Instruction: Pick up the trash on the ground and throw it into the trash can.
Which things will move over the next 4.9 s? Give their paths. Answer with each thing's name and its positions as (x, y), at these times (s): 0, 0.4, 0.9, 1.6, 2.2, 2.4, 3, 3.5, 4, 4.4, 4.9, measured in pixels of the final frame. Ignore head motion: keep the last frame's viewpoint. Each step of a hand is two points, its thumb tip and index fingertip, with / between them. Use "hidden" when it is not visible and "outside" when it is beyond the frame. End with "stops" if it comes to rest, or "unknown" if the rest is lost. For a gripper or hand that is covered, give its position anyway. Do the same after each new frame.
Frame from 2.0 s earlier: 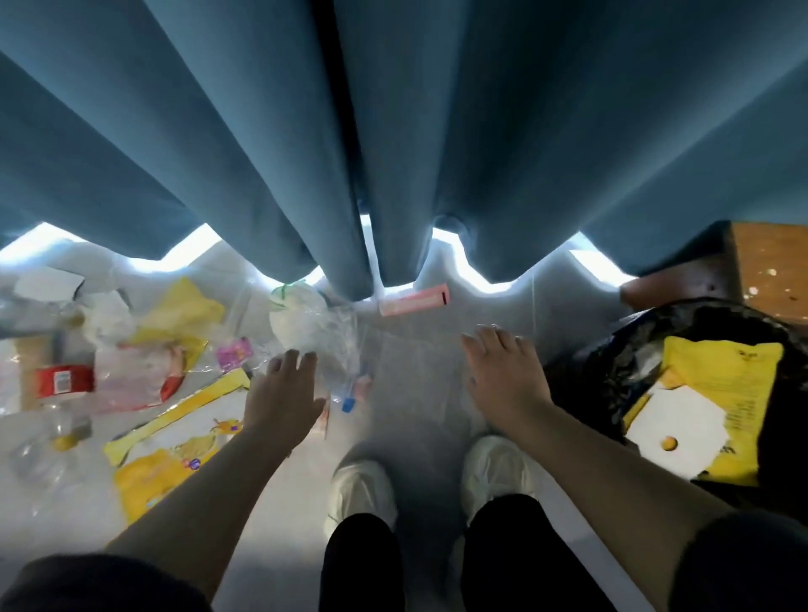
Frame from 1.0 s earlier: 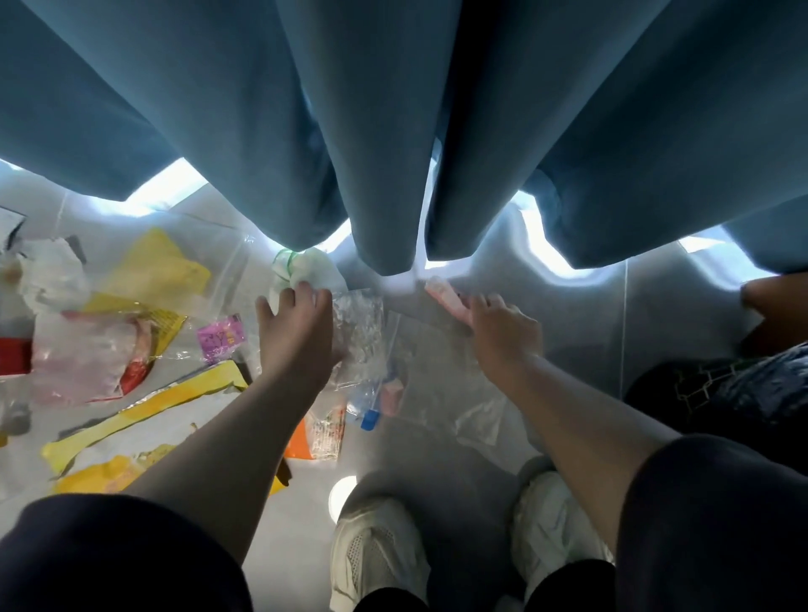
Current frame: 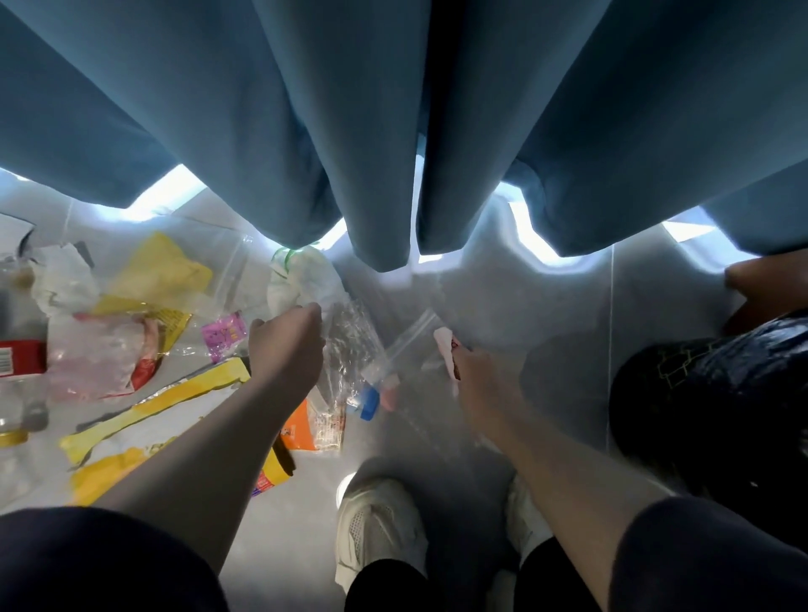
slim pink box: (448, 353) (546, 341) outside outside stops
clear zip bag: (427, 385) (512, 363) outside outside stops
crinkled clear plastic wrapper: (343, 353) (353, 329) outside outside outside outside outside hidden hidden hidden hidden
left hand: (310, 341)/(315, 341) (328, 324)/(306, 314) outside outside outside outside (271, 515)/(247, 406) (247, 438)/(218, 382) (251, 426)/(225, 371) (240, 424)/(202, 359) (267, 400)/(237, 352)
right hand: (463, 372)/(455, 341) (563, 365)/(547, 339) outside outside outside outside (465, 481)/(445, 389) (345, 402)/(340, 358) (338, 383)/(352, 341) (334, 371)/(365, 333) (338, 361)/(368, 343)

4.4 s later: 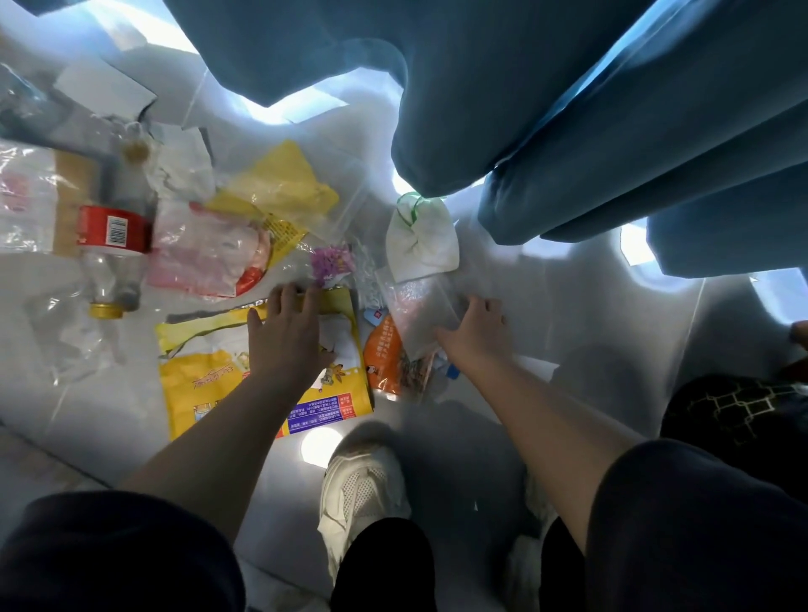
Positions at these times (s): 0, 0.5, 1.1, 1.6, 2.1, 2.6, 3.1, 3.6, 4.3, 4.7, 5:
small frosted plastic bag: (420, 314) (420, 315) (434, 322) (553, 360) hidden hidden outside outside hidden hidden hidden
orange and clear snack wrapper: (393, 358) (393, 358) (412, 382) (435, 345) outside outside outside outside outside stops
left hand: (334, 353)/(312, 281) (369, 336)/(352, 284) (390, 343)/(388, 329) (412, 345)/(409, 348) outside outside outside outside outside (614, 442)/(540, 336) (430, 385)/(380, 315)
right hand: (436, 325)/(468, 296) (435, 317)/(463, 307) (458, 339)/(462, 336) (569, 392)/(572, 385) outside unknown

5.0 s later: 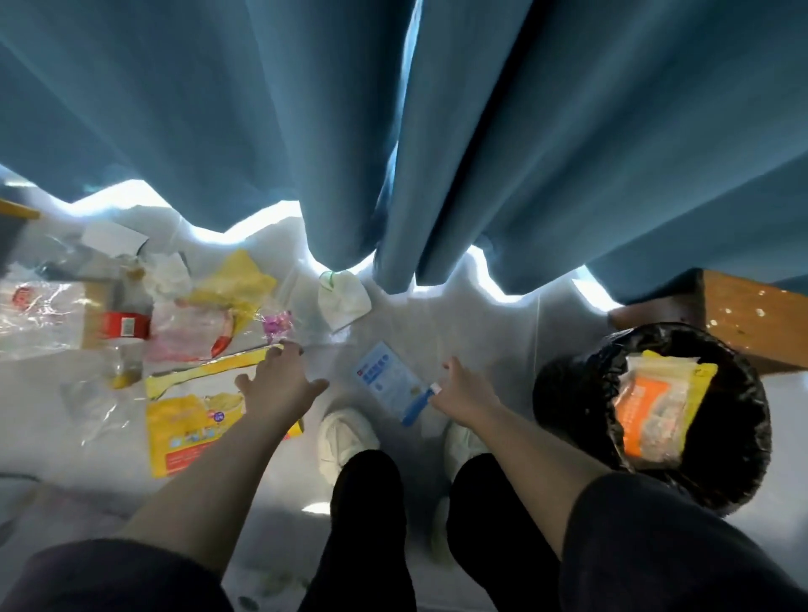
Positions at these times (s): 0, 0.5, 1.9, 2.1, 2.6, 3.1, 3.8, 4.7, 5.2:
blue and white pouch: (394, 382) (394, 382) (410, 357) (460, 334) (736, 427) (711, 383) (664, 373) stops
thin clear plastic wrapper: (322, 331) (322, 331) (325, 319) (328, 308) (608, 341) outside (764, 435) (717, 441) hidden
left hand: (328, 377)/(297, 344) (318, 367)/(308, 339) (304, 359)/(310, 360) (306, 356)/(315, 354) (483, 420)/(515, 415) (625, 434)/(722, 439) (714, 437)/(712, 416) (462, 398)/(451, 330) (287, 402)/(273, 351)
right hand: (428, 391)/(446, 365) (422, 412)/(440, 385) (433, 365)/(437, 371) (492, 354)/(501, 364) outside (801, 435)/outside (801, 467)/(801, 457) (547, 406)/(547, 339) (392, 385)/(387, 334)

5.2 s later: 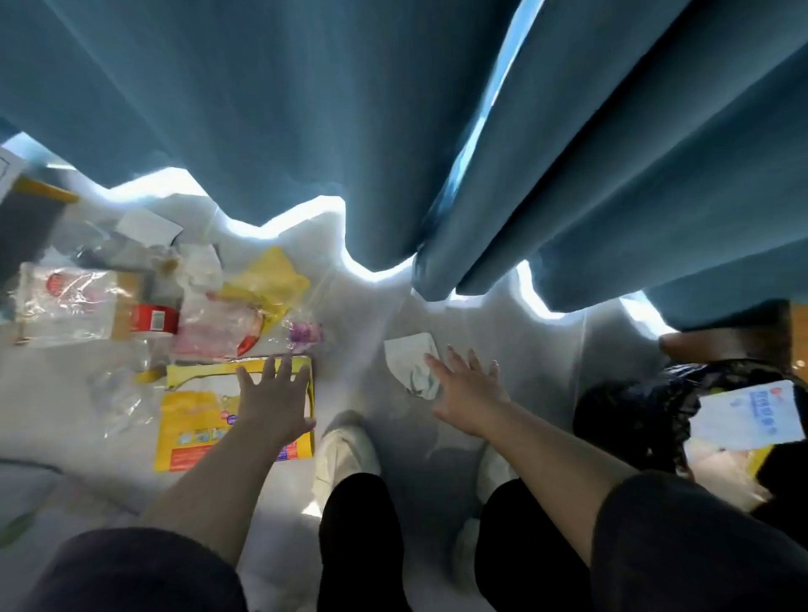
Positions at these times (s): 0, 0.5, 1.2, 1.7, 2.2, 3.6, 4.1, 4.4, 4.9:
white face mask with green loops: (413, 363) (413, 363) (404, 367) (436, 364) (618, 407) outside hidden hidden hidden
large yellow cartoon-printed bag: (234, 414) (234, 414) (233, 416) (216, 407) (341, 449) outside outside outside outside
left hand: (318, 415)/(305, 358) (286, 401)/(279, 342) (280, 395)/(274, 362) (256, 368)/(259, 372) (327, 370)/(325, 375) outside outside (807, 386)/(770, 373) (726, 437)/(760, 410)
right hand: (430, 405)/(427, 349) (412, 396)/(402, 345) (414, 376)/(406, 356) (445, 379)/(442, 350) (637, 441)/(634, 387) outside outside outside (780, 484)/(785, 436)

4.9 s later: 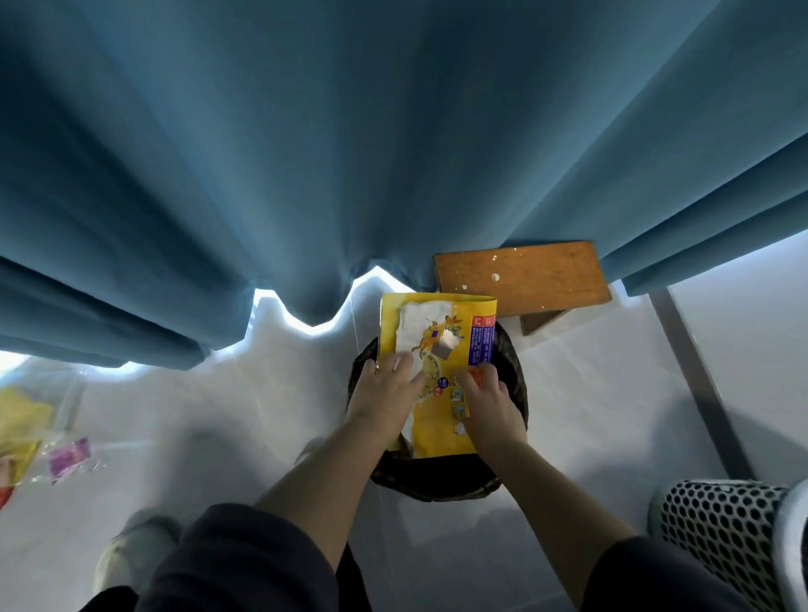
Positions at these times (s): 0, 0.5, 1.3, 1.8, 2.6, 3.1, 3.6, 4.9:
large clear zip bag: (39, 417) (39, 417) (39, 417) (39, 417) (39, 417) (19, 419) outside (461, 366)
crumpled clear plastic bag: outside outside outside outside outside outside outside (416, 393)
left hand: (399, 395)/(421, 359) (402, 417)/(401, 393) outside outside outside outside outside (371, 371)/(387, 351)
right hand: (468, 408)/(459, 368) (454, 430)/(449, 386) (122, 494)/(107, 430) (44, 478)/(31, 441) (48, 449)/(28, 424) (29, 434)/(43, 417) outside (509, 397)/(503, 396)

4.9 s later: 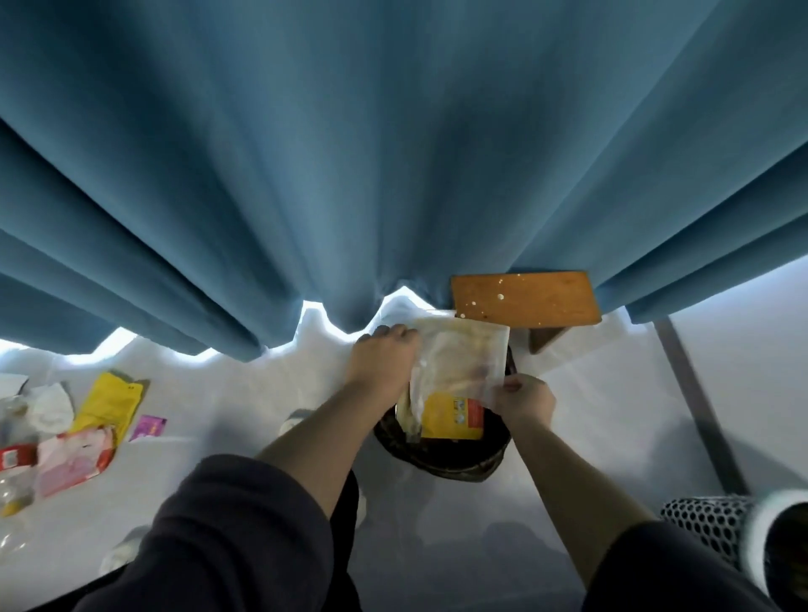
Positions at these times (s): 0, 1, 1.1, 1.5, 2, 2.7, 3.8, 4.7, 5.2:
large clear zip bag: (465, 360) (447, 395) (446, 395) (432, 388) (432, 388) hidden hidden hidden hidden
crumpled clear plastic bag: (427, 372) (427, 391) (427, 390) (410, 393) (410, 393) hidden hidden hidden hidden
pink and red plastic package: (73, 459) (73, 459) (73, 459) (73, 459) (73, 459) (73, 459) (108, 461) (102, 471) (88, 463)
yellow pouch with black text: (109, 404) (109, 404) (109, 404) (109, 404) (109, 404) (109, 404) (109, 404) (169, 447) (166, 439)
small purple wrapper: (148, 428) (148, 428) (148, 428) (148, 428) (148, 428) (148, 428) (129, 430) (163, 442) (159, 429)
left hand: (395, 352)/(407, 339) (432, 437)/(427, 401) (435, 431)/(431, 398) (368, 386)/(373, 337) (94, 454)/(86, 410) (88, 472)/(64, 446) (85, 471)/(71, 450) (69, 472)/(72, 476) (55, 476)/(64, 466)
right hand: (500, 385)/(496, 385) (458, 422)/(459, 385) (456, 415)/(460, 374) (424, 409)/(426, 364) (207, 422)/(192, 374) (147, 439)/(127, 411) (119, 427)/(123, 424) (154, 430)/(152, 426) (159, 416)/(152, 417)

